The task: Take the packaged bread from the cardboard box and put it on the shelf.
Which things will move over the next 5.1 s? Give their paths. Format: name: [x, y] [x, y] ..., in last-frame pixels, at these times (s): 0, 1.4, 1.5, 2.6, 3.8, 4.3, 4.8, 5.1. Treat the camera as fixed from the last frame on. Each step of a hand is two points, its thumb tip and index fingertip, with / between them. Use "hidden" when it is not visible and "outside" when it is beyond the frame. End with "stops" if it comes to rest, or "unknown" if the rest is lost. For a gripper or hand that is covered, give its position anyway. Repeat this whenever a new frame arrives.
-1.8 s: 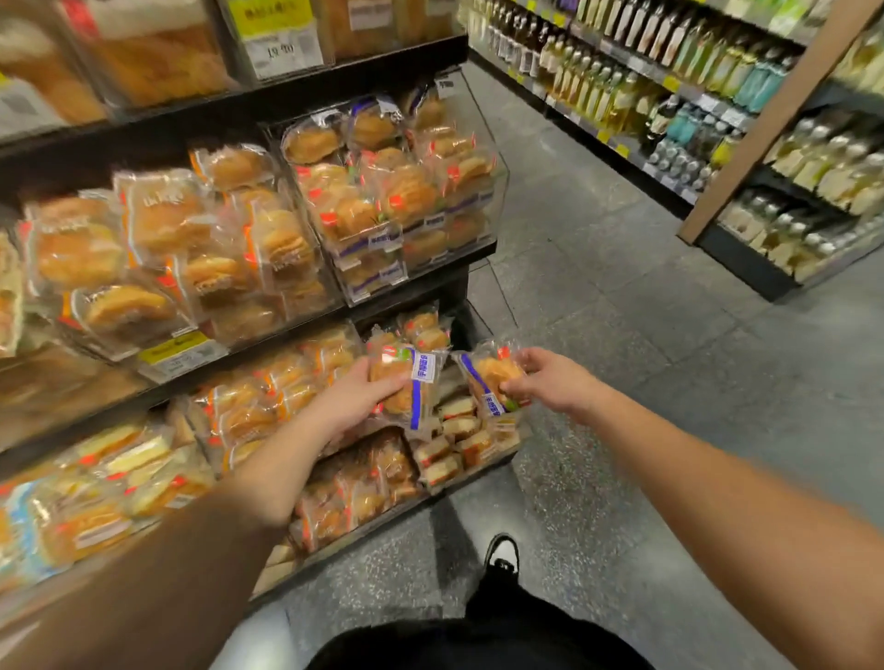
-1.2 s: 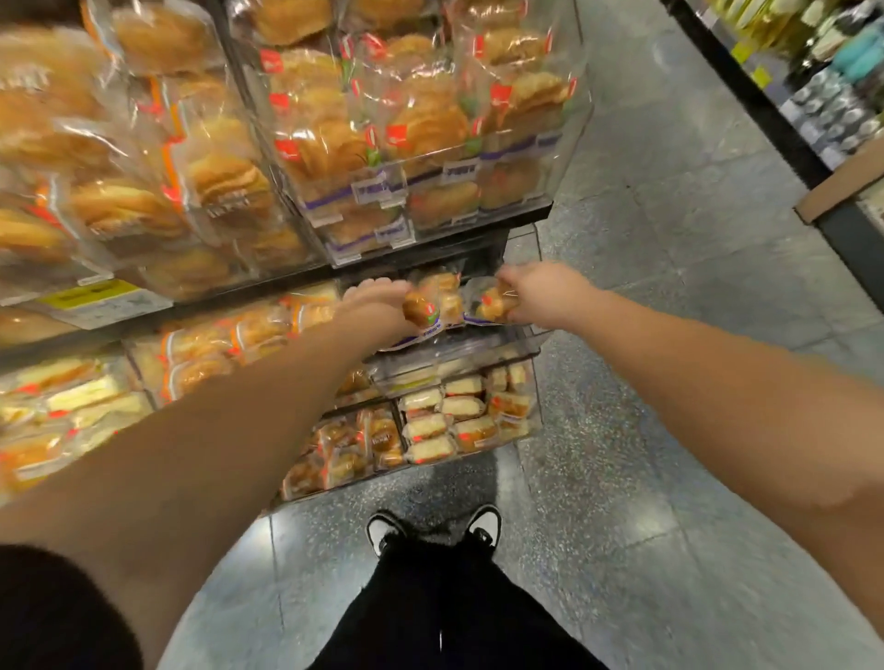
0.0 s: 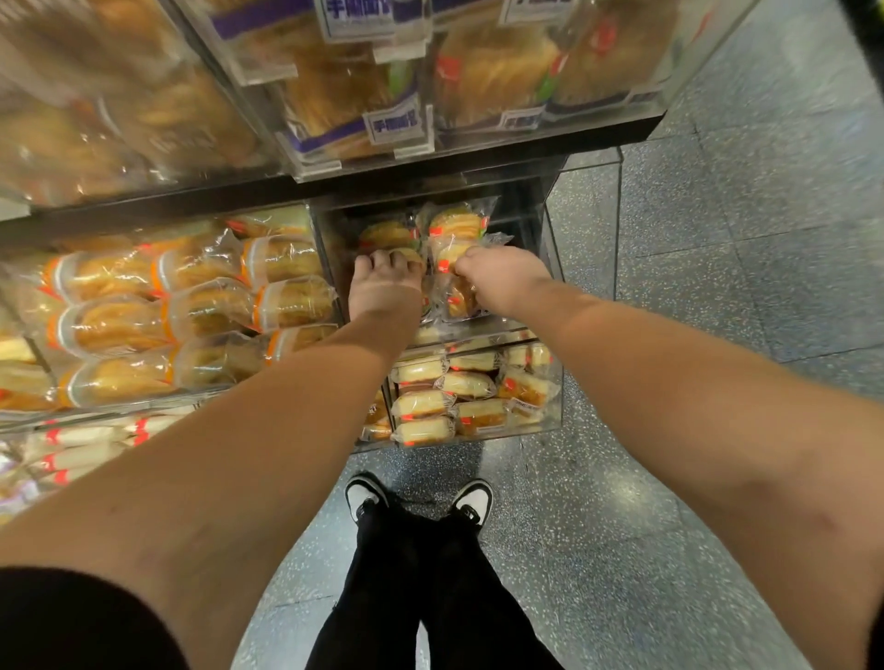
left hand: [392, 298]/[404, 260] outside outside unknown
right hand: [493, 284]/[463, 269] outside outside outside outside outside outside outside

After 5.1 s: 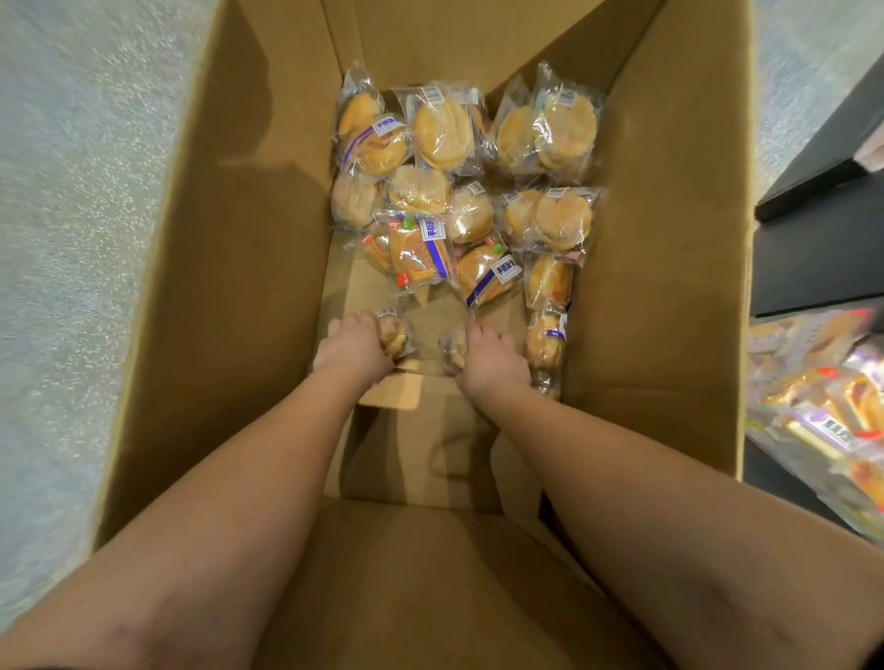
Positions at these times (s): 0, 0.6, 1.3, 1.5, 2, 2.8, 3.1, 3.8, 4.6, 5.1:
wrapped bun with blue stripe: [387, 334] [428, 417] outside outside hidden outside outside outside outside outside
wrapped bun with blue stripe: [464, 348] [553, 445] outside outside hidden outside outside outside outside outside
left hand: [385, 364]/[368, 326] [426, 442]/[440, 413] outside unknown
right hand: [453, 368]/[473, 319] [527, 477]/[544, 411] unknown

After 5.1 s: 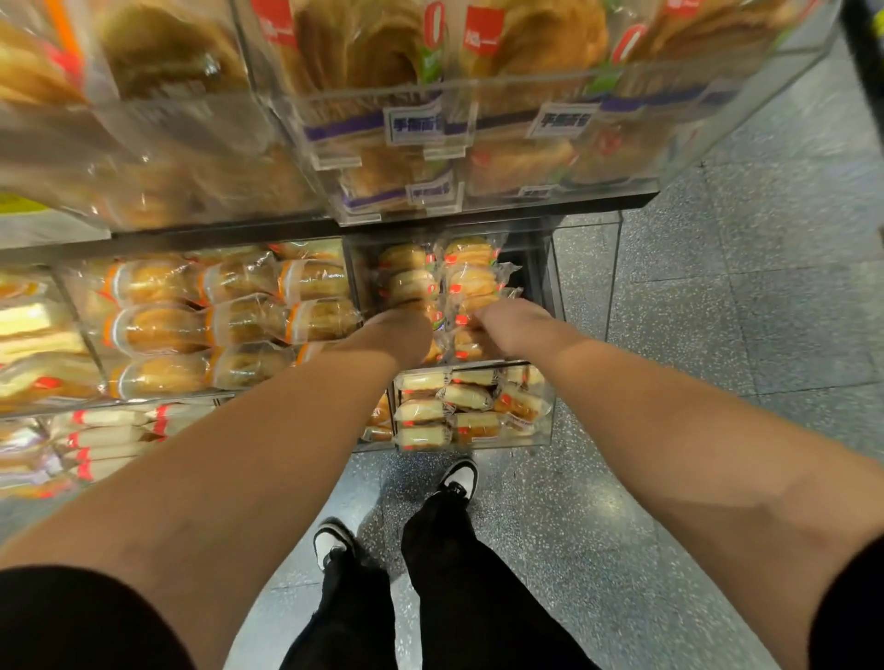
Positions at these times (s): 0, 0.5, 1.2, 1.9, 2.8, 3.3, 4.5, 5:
wrapped bun with blue stripe: [430, 347] [388, 378] hidden hidden hidden hidden hidden hidden
left hand: [415, 337]/[410, 346] [337, 344]/[364, 336] outside outside outside outside outside outside
right hand: [497, 336]/[480, 325] [480, 362]/[481, 324] outside outside outside outside outside outside

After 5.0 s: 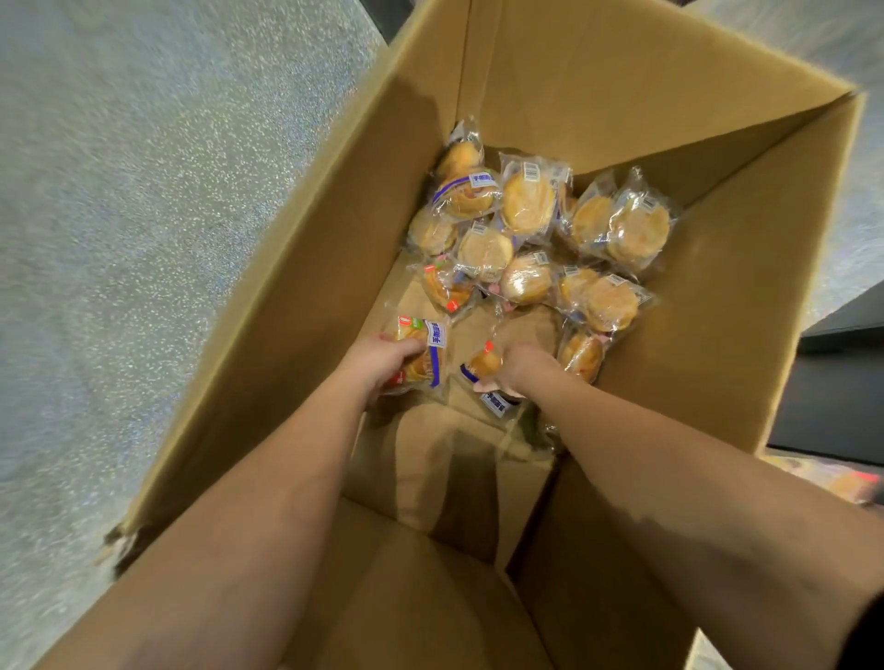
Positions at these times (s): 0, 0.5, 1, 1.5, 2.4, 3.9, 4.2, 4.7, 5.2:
wrapped bun with blue stripe: [418, 354] [451, 426] outside hidden hidden outside outside outside outside
wrapped bun with blue stripe: [490, 376] [556, 459] outside outside hidden outside outside outside outside
left hand: [427, 339]/[406, 346] [478, 430]/[443, 388] outside unknown
right hand: [474, 387]/[510, 369] [509, 456]/[559, 414] outside outside unknown

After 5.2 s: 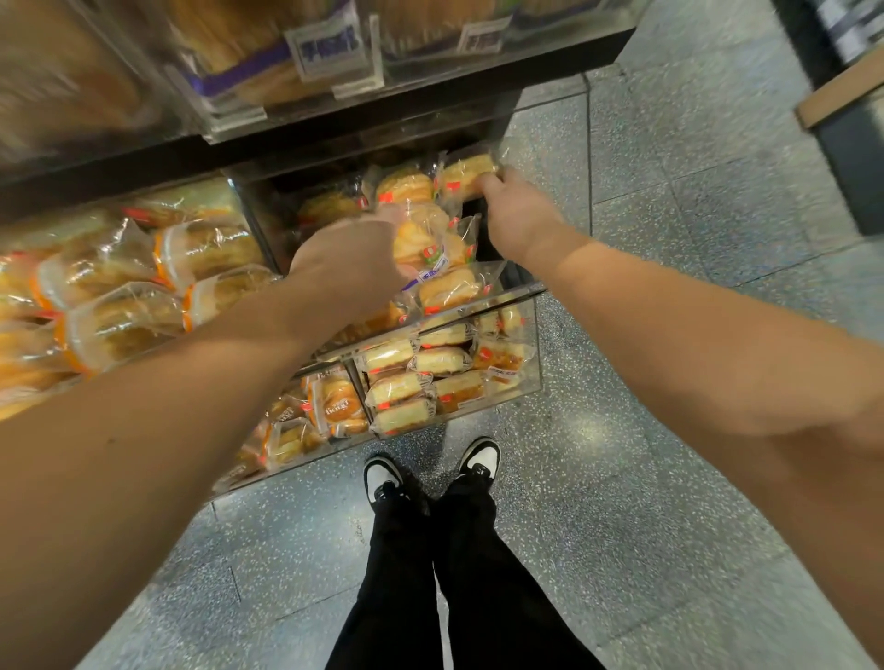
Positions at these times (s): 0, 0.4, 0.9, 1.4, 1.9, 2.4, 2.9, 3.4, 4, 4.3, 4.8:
wrapped bun with blue stripe: [418, 243] [420, 236] [464, 251] [482, 254] [476, 194] [468, 214] [479, 204] [486, 213] [486, 213] [486, 213] hidden
left hand: [414, 267]/[403, 207] [425, 252]/[401, 197] [462, 275]/[451, 224] [484, 264]/[478, 221] [435, 245]/[432, 214] [437, 204]/[435, 187] [432, 201]/[432, 190] [434, 206]/[434, 194] [214, 540]/[218, 494] outside unknown
right hand: [511, 216]/[487, 182] [507, 213]/[481, 177] [480, 266]/[477, 233] [498, 272]/[484, 226] [520, 184]/[516, 182] [504, 214]/[480, 184] [493, 230]/[481, 216] [535, 226]/[524, 229] [421, 552]/[425, 495] outside unknown

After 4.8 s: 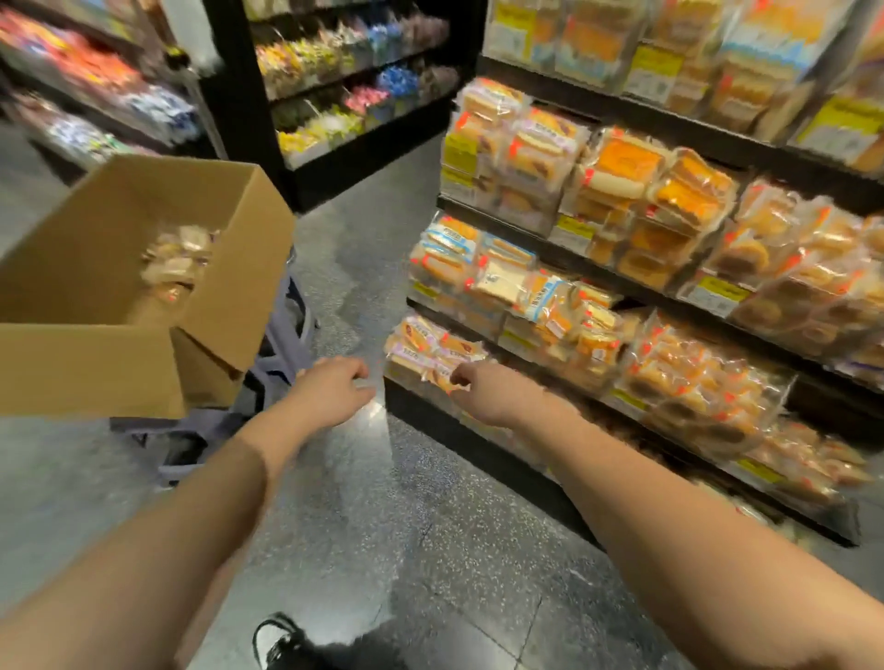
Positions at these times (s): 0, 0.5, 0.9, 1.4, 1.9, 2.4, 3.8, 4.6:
wrapped bun with blue stripe: [170, 293] [170, 293] [170, 293] [170, 293] [170, 293] [162, 299] [40, 228] [214, 228]
wrapped bun with blue stripe: hidden hidden [232, 320] [232, 320] [232, 320] [229, 326] [137, 220] [303, 251]
left hand: [374, 385]/[365, 376] [75, 339]/[79, 340] [51, 271]/[57, 275] [100, 254]/[96, 260] [140, 290]/[140, 302] [160, 287]/[158, 304] [35, 223]/[42, 222] [189, 214]/[215, 218]
right hand: [455, 388]/[454, 383] [200, 335]/[214, 333] [153, 265]/[166, 267] [189, 242]/[188, 248] [207, 287]/[203, 293] [223, 310]/[215, 317] [116, 206]/[146, 220] [300, 250]/[305, 251]

